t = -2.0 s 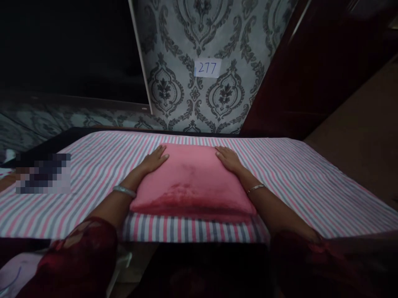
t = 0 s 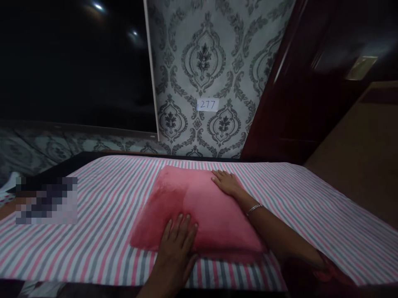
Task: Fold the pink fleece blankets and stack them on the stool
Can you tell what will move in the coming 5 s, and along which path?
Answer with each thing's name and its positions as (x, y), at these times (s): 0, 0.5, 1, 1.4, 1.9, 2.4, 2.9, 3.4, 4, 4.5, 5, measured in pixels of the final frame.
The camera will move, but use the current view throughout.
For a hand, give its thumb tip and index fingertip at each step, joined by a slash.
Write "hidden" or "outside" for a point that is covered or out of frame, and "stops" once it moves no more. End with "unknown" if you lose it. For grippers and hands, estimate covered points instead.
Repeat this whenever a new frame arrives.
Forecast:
left hand: (192, 251)/(199, 226) (202, 211)/(208, 193) (177, 173)/(178, 170) (182, 172)/(176, 168) (182, 170)/(178, 171) (178, 170)/(177, 169) (197, 227)/(197, 204) (160, 231)/(160, 208) (146, 230)/(139, 219) unknown
right hand: (213, 177)/(213, 171) (181, 235)/(172, 216) (183, 231)/(173, 212) (185, 220)/(177, 206) (212, 178)/(211, 174) (214, 178)/(212, 174) (200, 223)/(198, 204) (237, 241)/(237, 215) (264, 250)/(264, 228) (271, 242)/(259, 228) (259, 239)/(256, 234)

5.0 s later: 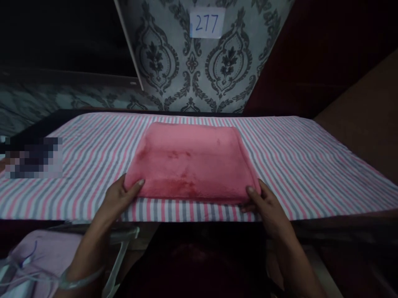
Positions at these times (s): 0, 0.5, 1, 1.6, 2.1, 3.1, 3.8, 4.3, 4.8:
left hand: (143, 179)/(140, 177) (136, 180)/(132, 181) (186, 180)/(185, 159) (204, 197)/(208, 176) (208, 198)/(214, 184) (187, 143)/(193, 134) (175, 133)/(174, 127) (176, 146)/(170, 133) (172, 147)/(169, 134)
right hand: (246, 187)/(244, 182) (249, 188)/(248, 188) (206, 181)/(198, 164) (209, 163)/(199, 151) (212, 138)/(212, 129) (162, 185)/(152, 168) (162, 184)/(154, 167) (196, 140)/(196, 129) (203, 141)/(203, 131)

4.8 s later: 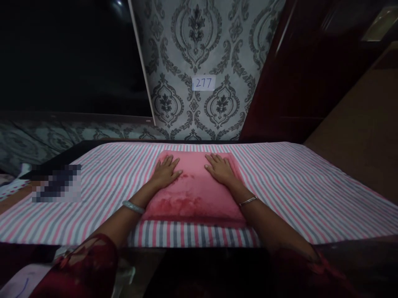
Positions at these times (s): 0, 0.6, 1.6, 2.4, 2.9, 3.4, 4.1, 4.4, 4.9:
folded pink fleece blanket: (194, 186) (194, 186) (197, 184) (201, 168) (195, 187) (200, 191) stops
left hand: (179, 171)/(177, 160) (181, 216)/(186, 194) (143, 210)/(149, 195) (128, 162)/(128, 150) unknown
right hand: (206, 165)/(206, 156) (203, 191)/(199, 177) (252, 218)/(245, 198) (273, 175)/(276, 160) (239, 140)/(232, 146) (227, 154)/(228, 157) (223, 150)/(224, 147) (207, 154)/(208, 157) (222, 153)/(223, 156)

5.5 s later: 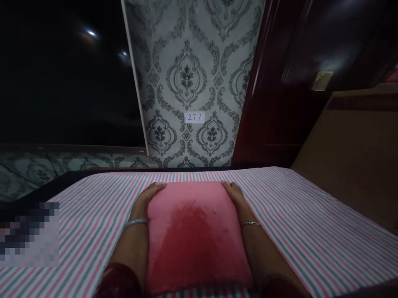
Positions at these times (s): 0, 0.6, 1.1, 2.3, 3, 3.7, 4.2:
folded pink fleece blanket: (195, 230) (195, 161) (196, 213) (192, 210) stops
left hand: (167, 183)/(162, 185) (141, 149)/(134, 137) (139, 251)/(150, 242) (181, 231)/(179, 207) (181, 226)/(178, 207) stops
right hand: (223, 181)/(227, 185) (249, 148)/(253, 130) (258, 252)/(244, 238) (228, 237)/(221, 224) (258, 240)/(257, 232) (260, 237)/(254, 234) (256, 235)/(251, 233)

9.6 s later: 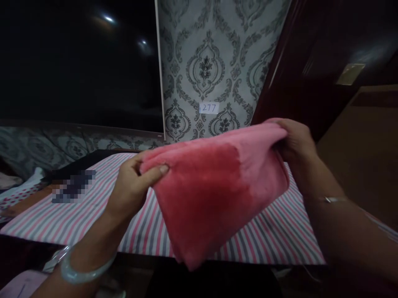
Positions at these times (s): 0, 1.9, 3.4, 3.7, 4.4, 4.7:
folded pink fleece blanket: (215, 186) (197, 192) (195, 191) (194, 192) (193, 192) (195, 190)
left hand: (169, 164)/(166, 156) (162, 183)/(160, 182) unknown
right hand: (269, 123)/(267, 121) (248, 206)/(247, 204) (243, 212)/(238, 206) (246, 204)/(241, 198) (250, 198)/(248, 204) (245, 204)/(248, 210)

